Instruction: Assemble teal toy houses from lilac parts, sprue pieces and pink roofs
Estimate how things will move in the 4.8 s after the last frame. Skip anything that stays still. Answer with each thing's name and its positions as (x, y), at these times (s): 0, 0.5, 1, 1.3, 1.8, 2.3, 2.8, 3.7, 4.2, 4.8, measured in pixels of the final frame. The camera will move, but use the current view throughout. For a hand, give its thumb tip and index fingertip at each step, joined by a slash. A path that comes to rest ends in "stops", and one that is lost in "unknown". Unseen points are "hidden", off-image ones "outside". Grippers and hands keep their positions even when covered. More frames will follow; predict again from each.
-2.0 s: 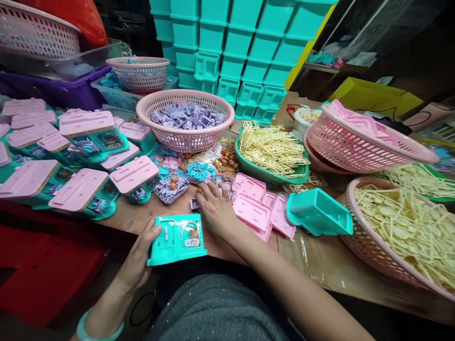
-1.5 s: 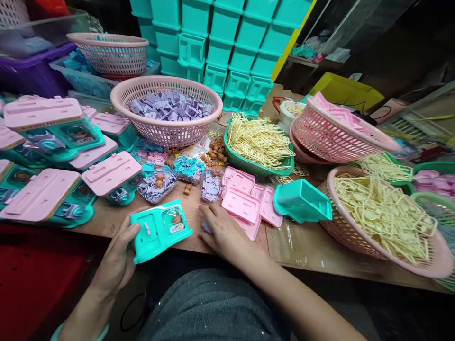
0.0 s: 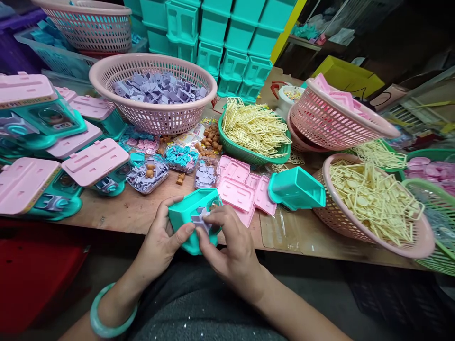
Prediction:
lilac plastic bracket: (202, 221) (207, 226) (207, 227) (205, 226) (206, 230) (202, 237) (199, 238) (194, 238) (189, 221) (192, 229)
left hand: (194, 221)/(184, 200) (198, 224)/(188, 200) (198, 222)/(187, 199) (196, 225)/(185, 206) (195, 224)/(186, 207) (203, 239)/(184, 209) (200, 243)/(185, 209) (195, 244)/(179, 193) (187, 222)/(176, 192) (190, 234)/(174, 194)
right hand: (204, 229)/(202, 223) (209, 235)/(211, 227) (208, 236)/(207, 237) (205, 234)/(211, 242) (203, 239)/(203, 226) (198, 257)/(203, 236) (202, 241)/(204, 228) (198, 234)/(210, 217) (194, 221)/(202, 198) (196, 233)/(205, 206)

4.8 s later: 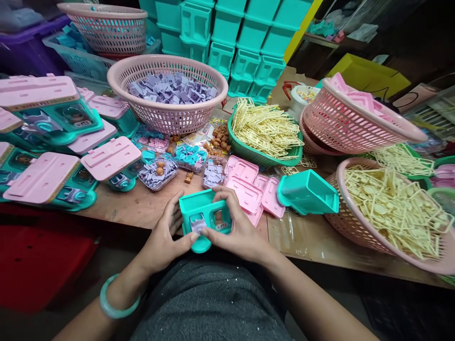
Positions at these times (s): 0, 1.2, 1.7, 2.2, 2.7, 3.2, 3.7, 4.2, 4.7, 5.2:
teal toy house body: (205, 218) (208, 212) (206, 215) (192, 212) (187, 214) (166, 216) (156, 214) (152, 212) (161, 216) (176, 212)
lilac plastic bracket: (199, 226) (204, 237) (199, 227) (181, 211) (176, 213) (154, 215) (143, 213) (137, 213) (162, 219) (189, 221)
small blue knob: hidden hidden hidden hidden hidden hidden hidden (195, 211) (203, 206) (196, 221)
left hand: (196, 230)/(182, 192) (198, 244)/(191, 197) (191, 209)/(191, 202) (170, 199)/(179, 199) (165, 201)/(173, 203) (144, 205)/(154, 200) (135, 201)/(146, 197) (129, 203)/(141, 199) (148, 206)/(151, 199) (179, 211)/(166, 192)
right hand: (203, 230)/(212, 204) (211, 235)/(209, 211) (218, 206)/(220, 181) (199, 158)/(198, 159) (194, 156)/(194, 157) (200, 163)/(197, 162) (198, 201)/(193, 207) (202, 211)/(199, 215) (206, 209)/(204, 215) (201, 224)/(198, 226)

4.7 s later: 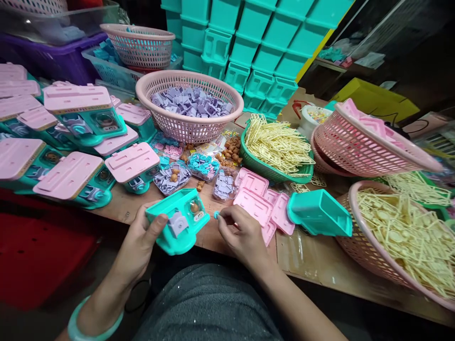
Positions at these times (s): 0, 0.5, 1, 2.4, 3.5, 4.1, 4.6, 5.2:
teal toy house body: (178, 221) (193, 219) (197, 220) (224, 205) stops
teal toy house body: (318, 213) (318, 213) (318, 213) (342, 241) (227, 238) (266, 241) (275, 230) (267, 220)
lilac plastic bracket: (178, 224) (205, 228) (211, 231) (239, 228) stops
small blue knob: (216, 215) (212, 229) (217, 232) hidden hidden hidden hidden hidden
small lilac tab: hidden hidden hidden hidden hidden (331, 233) (321, 245) (281, 230)
left hand: (166, 210)/(166, 203) (196, 218)/(181, 197) (203, 224)/(183, 200) (220, 215)/(217, 177) (210, 216)/(215, 203) (273, 233)/(246, 199) (305, 243)/(265, 200) (280, 224)/(242, 180)
right hand: (219, 218)/(216, 224) (216, 233)/(214, 235) (220, 238)/(215, 240) (358, 258)/(352, 241) (225, 174)/(222, 178) (341, 248)/(334, 241) (323, 248)/(319, 253) (337, 248)/(322, 230)

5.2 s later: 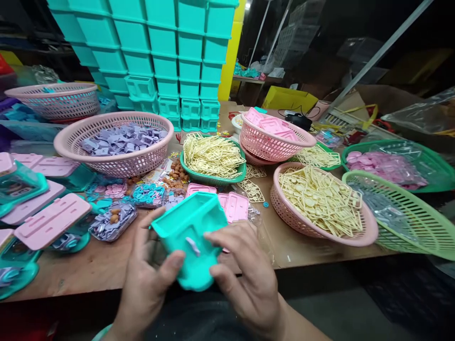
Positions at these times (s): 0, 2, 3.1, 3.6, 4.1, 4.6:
teal toy house body: (192, 238) hidden (236, 269) (245, 265) (236, 248) (238, 248)
small lilac tab: (193, 246) hidden (214, 260) (234, 262) (233, 246) (236, 247)
brown bear figure: hidden hidden (245, 264) (255, 264) (251, 242) (254, 243)
clear plastic window cover: hidden (253, 226) (239, 219) (249, 222) (265, 237) (265, 234)
right hand: (214, 250)/(207, 237) (266, 217)/(258, 209) (239, 217)/(233, 212) (252, 222)/(250, 212) (269, 232)/(273, 250) (271, 235)/(275, 256)

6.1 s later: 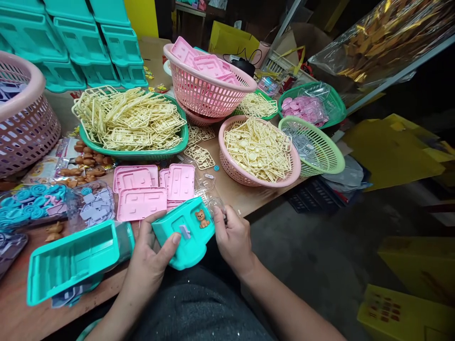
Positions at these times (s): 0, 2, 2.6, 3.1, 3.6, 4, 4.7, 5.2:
teal toy house body: (183, 233) outside outside outside outside outside outside outside
small lilac tab: (185, 231) outside outside hidden hidden hidden hidden hidden
brown bear figure: (202, 219) outside outside outside hidden hidden hidden hidden
clear plastic window cover: (215, 208) outside outside outside outside outside outside outside
right hand: (215, 208)/(217, 225) (6, 237)/(3, 247) outside unknown

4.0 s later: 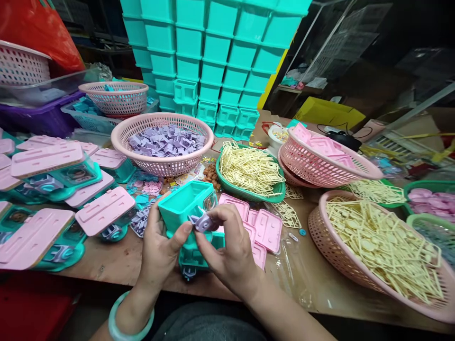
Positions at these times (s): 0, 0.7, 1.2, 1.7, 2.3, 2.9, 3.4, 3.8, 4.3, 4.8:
teal toy house body: (188, 210) (192, 221) (211, 240) (219, 254) (218, 244) (213, 231) (213, 231) (209, 225) (215, 226) (211, 225)
clear plastic window cover: (210, 202) (218, 214) (236, 242) hidden hidden hidden hidden hidden hidden (240, 226)
lilac plastic bracket: (203, 223) (203, 249) (215, 273) (237, 306) (228, 282) (227, 268) (228, 268) (229, 258) (235, 266) (231, 265)
left hand: (190, 218)/(176, 197) (188, 246)/(170, 203) (218, 294)/(193, 211) (224, 330)/(197, 222) (231, 318)/(200, 216) (223, 288)/(193, 211) (227, 291)/(194, 212) (229, 277)/(186, 211) (232, 277)/(194, 211) (223, 262)/(192, 209)
right hand: (201, 227)/(203, 219) (206, 257)/(215, 230) (223, 295)/(228, 201) (230, 321)/(246, 218) (226, 311)/(240, 211) (236, 271)/(234, 263) (234, 273)/(229, 262) (224, 286)/(233, 250) (232, 273)/(238, 255) (229, 274)/(236, 254)

